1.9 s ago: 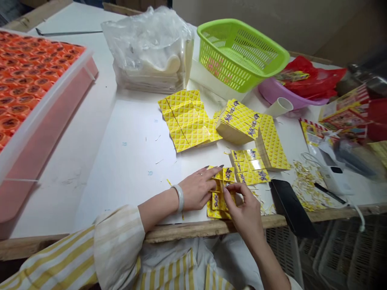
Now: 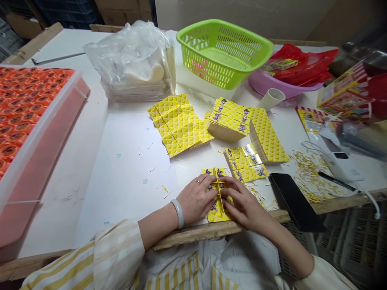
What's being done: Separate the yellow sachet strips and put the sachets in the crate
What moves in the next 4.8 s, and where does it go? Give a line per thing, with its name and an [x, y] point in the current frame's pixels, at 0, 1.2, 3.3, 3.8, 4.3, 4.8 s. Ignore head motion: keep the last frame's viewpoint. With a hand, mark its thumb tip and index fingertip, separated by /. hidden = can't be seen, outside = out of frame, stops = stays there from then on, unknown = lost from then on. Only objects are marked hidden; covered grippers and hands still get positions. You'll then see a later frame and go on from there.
long yellow patterned slotted strip: [175, 125] [175, 125] [175, 125] [177, 121] [176, 120] [180, 113]

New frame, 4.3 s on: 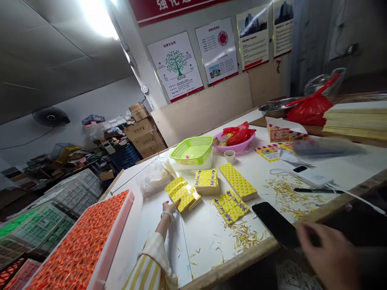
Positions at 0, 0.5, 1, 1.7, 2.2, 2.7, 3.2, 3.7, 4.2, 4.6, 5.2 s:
long yellow patterned slotted strip: [181, 193] [178, 189] [189, 227] [194, 231] [198, 234] [198, 234] [207, 243] [203, 241] stops
yellow card with purple lettering: [230, 207] [230, 207] [230, 207] [213, 234] [215, 240] [232, 257] [234, 242] [219, 256] [217, 255] [217, 254] [223, 246]
left hand: [174, 199]/[172, 199] [168, 188]/[160, 183] [179, 230]/[180, 228] [201, 222]/[193, 208] [203, 251]/[211, 227] [222, 242]/[227, 250] [200, 227]/[197, 218] [198, 216]/[193, 213] [200, 220]/[198, 215] [197, 224]/[198, 222] [206, 240]/[209, 234]

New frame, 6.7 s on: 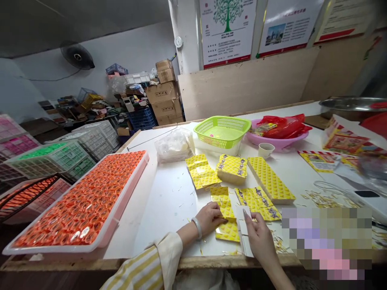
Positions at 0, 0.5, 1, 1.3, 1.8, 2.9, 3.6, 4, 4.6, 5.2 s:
long yellow patterned slotted strip: [225, 214] [232, 219] [232, 220] [230, 220] [236, 229] [235, 234] [232, 232] stops
yellow card with purple lettering: [242, 224] [239, 214] [239, 214] [237, 217] [239, 216] [237, 214] [232, 221] [231, 219] [234, 225] [234, 224]
left hand: [227, 222]/[222, 221] [234, 226]/[229, 228] [235, 227]/[232, 229] [225, 221]/[227, 216] [230, 216]/[230, 216] [227, 213]/[231, 197] [227, 217]/[227, 192] [228, 226]/[232, 206] stops
right hand: [244, 213]/[245, 219] [235, 205]/[241, 208] [234, 208]/[240, 211] [232, 209]/[238, 213] [235, 210]/[243, 212] [228, 211]/[235, 207] [227, 218]/[234, 227] [227, 218]/[232, 224] [236, 233]/[244, 245] [239, 237]/[239, 245]

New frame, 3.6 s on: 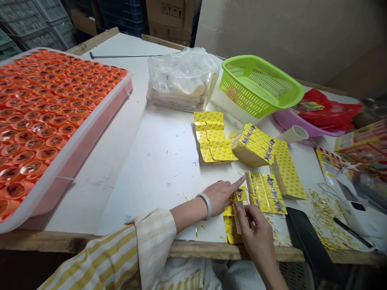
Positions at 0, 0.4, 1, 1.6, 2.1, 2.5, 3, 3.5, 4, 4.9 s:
long yellow patterned slotted strip: [233, 217] [233, 215] [235, 216] [235, 216] [239, 218] [241, 217] [240, 218] [240, 217] [243, 217] [240, 217]
yellow card with purple lettering: [241, 211] [240, 208] [242, 216] [241, 214] [247, 216] [247, 216] [245, 216] [245, 215] [247, 216] [241, 214]
left hand: [232, 201]/[243, 177] [234, 214]/[244, 193] [233, 216]/[246, 193] [233, 217]/[248, 194] [244, 210]/[247, 196] [241, 210]/[247, 194] [238, 206]/[246, 194] [234, 205]/[245, 195] [239, 218]/[243, 213] [235, 220]/[240, 215]
right hand: [239, 209]/[241, 217] [237, 208]/[239, 213] [245, 228]/[247, 238] [244, 229]/[243, 237] [246, 230]/[250, 221] [253, 216]/[246, 219] [249, 211]/[250, 208] [240, 213]/[243, 207] [253, 229]/[244, 214] [250, 224]/[243, 221]

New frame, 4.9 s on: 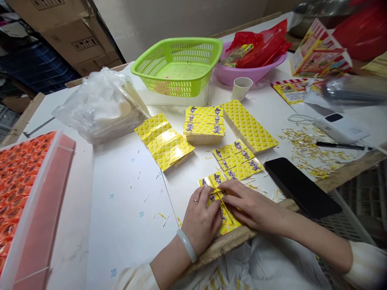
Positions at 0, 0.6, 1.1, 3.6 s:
left hand: [217, 210]/[221, 201] [231, 234]/[223, 200] [221, 231]/[219, 200] [221, 222]/[210, 198]
right hand: [230, 205]/[224, 206] [245, 222]/[222, 202] [245, 212]/[219, 201] [386, 258]/[377, 241]

